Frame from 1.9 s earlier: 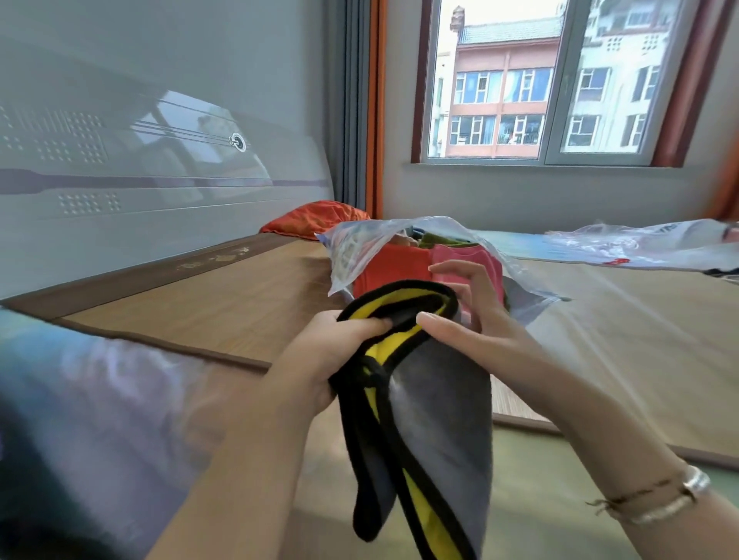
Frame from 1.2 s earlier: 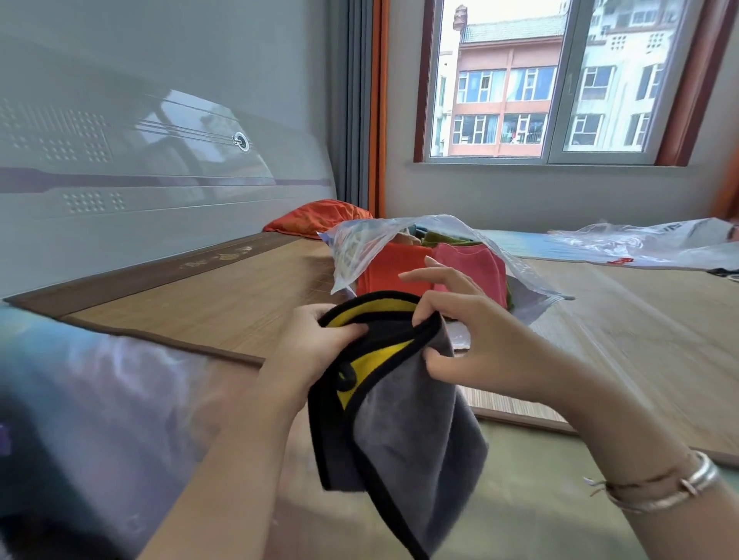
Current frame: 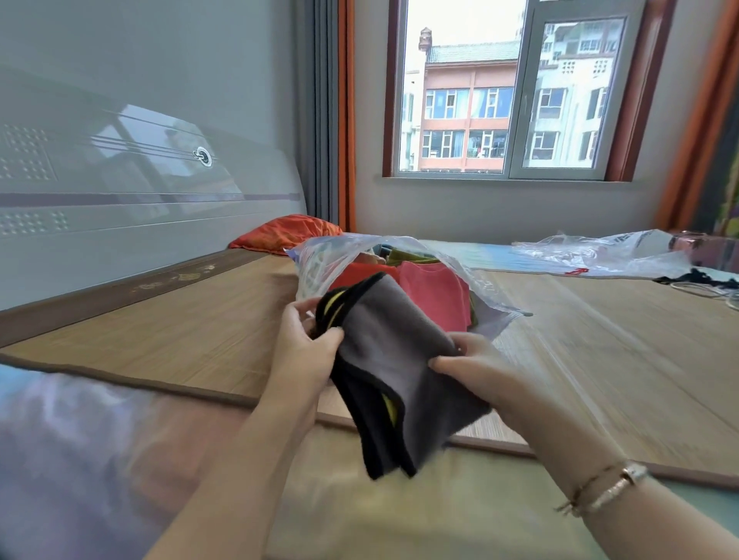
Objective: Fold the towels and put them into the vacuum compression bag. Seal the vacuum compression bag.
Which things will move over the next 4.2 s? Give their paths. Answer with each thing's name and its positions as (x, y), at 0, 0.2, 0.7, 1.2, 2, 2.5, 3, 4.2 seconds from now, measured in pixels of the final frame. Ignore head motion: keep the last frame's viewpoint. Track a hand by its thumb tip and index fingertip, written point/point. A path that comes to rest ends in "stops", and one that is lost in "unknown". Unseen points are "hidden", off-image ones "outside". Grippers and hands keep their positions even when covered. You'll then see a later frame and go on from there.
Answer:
gray and yellow towel with black trim: (393, 367) (400, 262) (391, 227) (400, 207) (402, 299) stops
clear vacuum compression bag: (410, 277) (410, 277) (410, 277) (411, 274) (397, 281) (391, 294) (400, 298) (382, 318)
left hand: (343, 328)/(329, 299) (363, 305)/(351, 291) (382, 292)/(370, 287) (360, 228)/(354, 246) (331, 284)/(328, 266) (268, 356)/(275, 356) (366, 328)/(375, 356) (413, 373)/(403, 407)
right hand: (433, 366)/(424, 363) (429, 287)/(423, 282) (408, 259)/(407, 251) (367, 250)/(373, 238) (375, 292)/(369, 284) (354, 328)/(343, 332) (507, 303)/(500, 317) (466, 370)/(476, 390)

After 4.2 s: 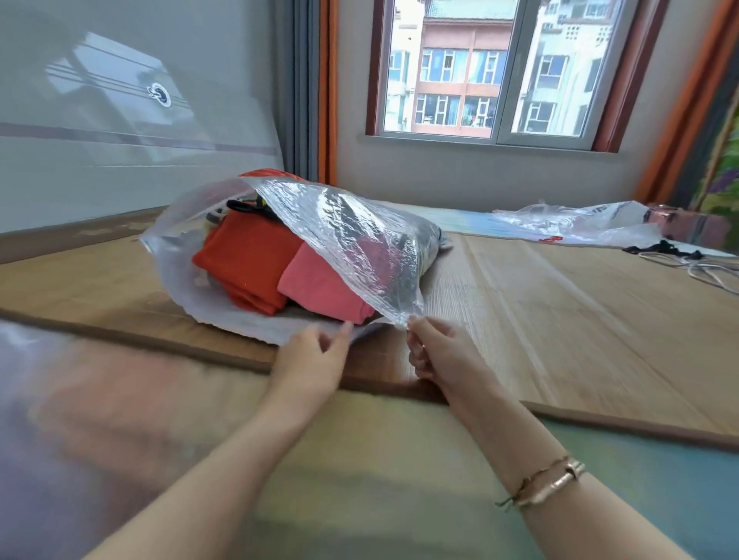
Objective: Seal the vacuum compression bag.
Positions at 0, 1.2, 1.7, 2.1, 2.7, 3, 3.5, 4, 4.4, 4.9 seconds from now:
clear vacuum compression bag: (312, 256) (304, 260) (305, 258) (301, 256) (309, 266) (314, 267) (315, 264) (340, 276) stops
left hand: (350, 319)/(338, 354) (420, 317)/(413, 361) (418, 318)/(414, 342) (358, 309)/(344, 321) (384, 308)/(390, 323) (361, 305)/(360, 324) (301, 297)/(297, 312) (342, 310)/(347, 326) (284, 298)/(277, 316) (254, 298)/(258, 317)
right hand: (408, 319)/(413, 338) (414, 319)/(409, 347) (422, 318)/(440, 338) (435, 301)/(442, 338) (385, 319)/(373, 328) (396, 322)/(392, 329) (421, 312)/(432, 339) (342, 312)/(346, 328) (347, 312)/(362, 330) (303, 295)/(303, 363)

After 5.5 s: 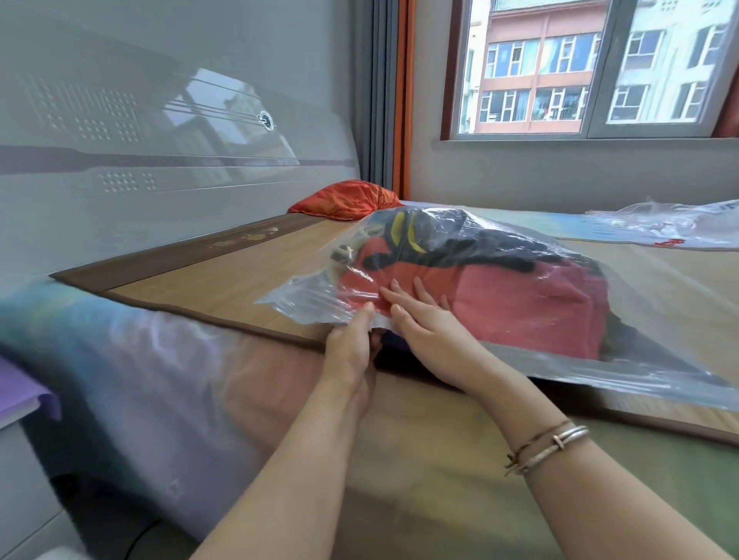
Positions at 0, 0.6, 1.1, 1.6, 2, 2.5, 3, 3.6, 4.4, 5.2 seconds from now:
clear vacuum compression bag: (468, 291) (464, 291) (467, 292) (474, 292) (473, 292) (472, 290) (488, 294) (492, 296) (476, 296) (494, 295)
left hand: (374, 304)/(389, 311) (352, 304)/(358, 321) (350, 307)/(346, 320) (374, 316)/(366, 329) (362, 311)/(332, 329) (382, 307)/(387, 338) (311, 301)/(306, 308) (304, 311)/(304, 320) (286, 312)/(290, 332) (404, 322)/(401, 339)
right hand: (397, 304)/(376, 289) (380, 325)/(368, 372) (387, 319)/(386, 360) (394, 327)/(393, 373) (382, 313)/(365, 348) (386, 320)/(403, 355) (416, 326)/(431, 354) (373, 322)/(381, 360) (293, 317)/(294, 351) (450, 337)/(465, 355)

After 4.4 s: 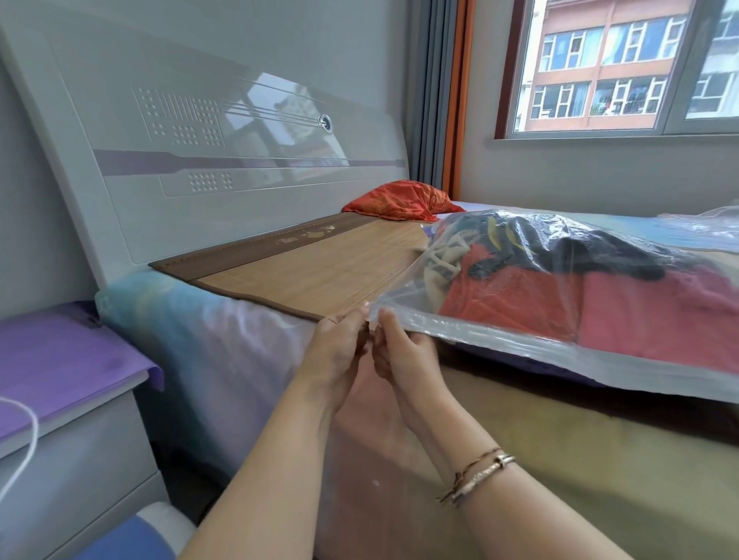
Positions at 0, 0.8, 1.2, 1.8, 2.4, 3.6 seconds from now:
clear vacuum compression bag: (572, 300) (588, 300) (579, 293) (579, 292) (562, 293) (390, 240)
left hand: (371, 307)/(378, 325) (486, 323)/(487, 338) (468, 320)/(482, 339) (613, 350)/(605, 373) (583, 339)/(581, 364) (255, 253)/(250, 257)
right hand: (379, 312)/(384, 343) (535, 340)/(556, 359) (639, 364)/(673, 387) (709, 374)/outside outside (363, 238)/(359, 252)

